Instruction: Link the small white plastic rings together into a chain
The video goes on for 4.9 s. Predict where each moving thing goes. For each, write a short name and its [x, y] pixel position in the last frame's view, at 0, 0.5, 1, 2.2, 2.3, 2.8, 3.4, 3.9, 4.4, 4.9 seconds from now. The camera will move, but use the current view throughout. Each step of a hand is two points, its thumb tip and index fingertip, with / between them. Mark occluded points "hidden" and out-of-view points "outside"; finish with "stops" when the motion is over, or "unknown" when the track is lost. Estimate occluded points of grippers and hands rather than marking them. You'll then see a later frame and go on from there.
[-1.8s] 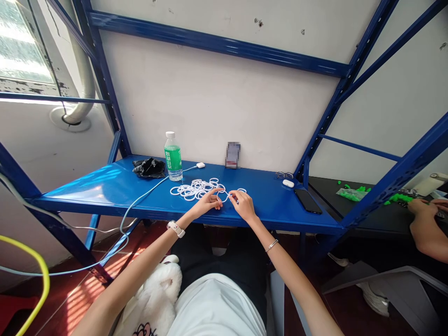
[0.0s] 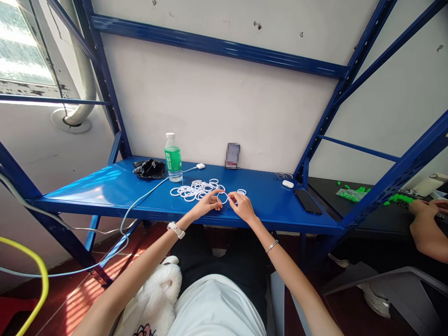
small white plastic ring: [223, 198] [223, 198] [223, 198] [222, 199] [222, 199] [236, 194] [232, 191] stops
right hand: [229, 198]/[227, 197] [229, 198]/[227, 198] [230, 198]/[227, 198] [229, 199]/[228, 199] [229, 199]/[228, 198] [240, 191]/[240, 194] [239, 193]/[237, 194] [237, 195]/[234, 195] [235, 196]/[232, 196] [229, 201]/[224, 197]

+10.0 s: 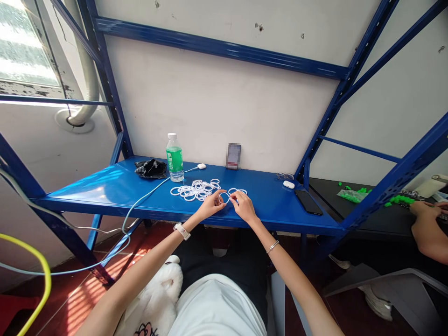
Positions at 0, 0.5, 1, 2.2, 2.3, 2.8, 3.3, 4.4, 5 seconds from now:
small white plastic ring: [224, 197] [223, 197] [223, 198] [225, 205] [224, 205] [220, 206] [221, 200] stops
left hand: [228, 203]/[228, 193] [228, 203]/[227, 194] [228, 204]/[227, 195] [227, 202]/[227, 200] [226, 202]/[227, 200] [224, 200]/[227, 203] [227, 201]/[227, 197] stops
right hand: [231, 197]/[230, 199] [230, 198]/[228, 198] [230, 199]/[228, 198] [231, 199]/[228, 200] [230, 200]/[227, 201] [226, 208]/[225, 207] [228, 202]/[227, 203] [229, 199]/[227, 198] [229, 199]/[228, 199]

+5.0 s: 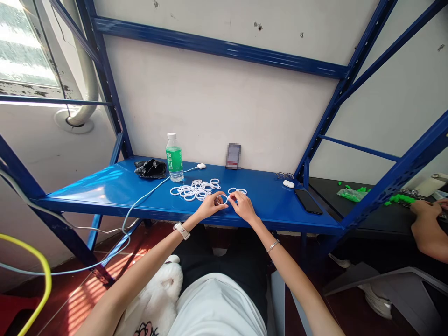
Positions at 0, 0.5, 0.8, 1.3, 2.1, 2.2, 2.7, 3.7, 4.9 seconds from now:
small white plastic ring: [222, 199] [222, 200] [222, 200] [222, 199] [223, 197] [226, 194] [234, 193] [225, 193] [225, 193]
left hand: [229, 205]/[227, 196] [230, 207]/[228, 197] [230, 206]/[227, 197] [229, 205]/[228, 195] [228, 203]/[227, 192] [227, 202]/[227, 190] [212, 196]/[215, 192] [211, 190]/[211, 191] [210, 183]/[206, 186]
right hand: [229, 198]/[228, 199] [230, 198]/[230, 201] [229, 198]/[229, 201] [229, 199]/[227, 199] [230, 197]/[229, 198] [234, 195]/[232, 196] [240, 192]/[240, 195] [238, 194]/[237, 195] [236, 195]/[234, 195]

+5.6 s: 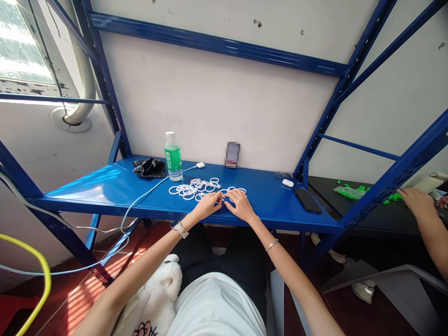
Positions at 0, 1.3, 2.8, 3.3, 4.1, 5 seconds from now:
left hand: [221, 201]/[222, 200] [225, 202]/[226, 192] stops

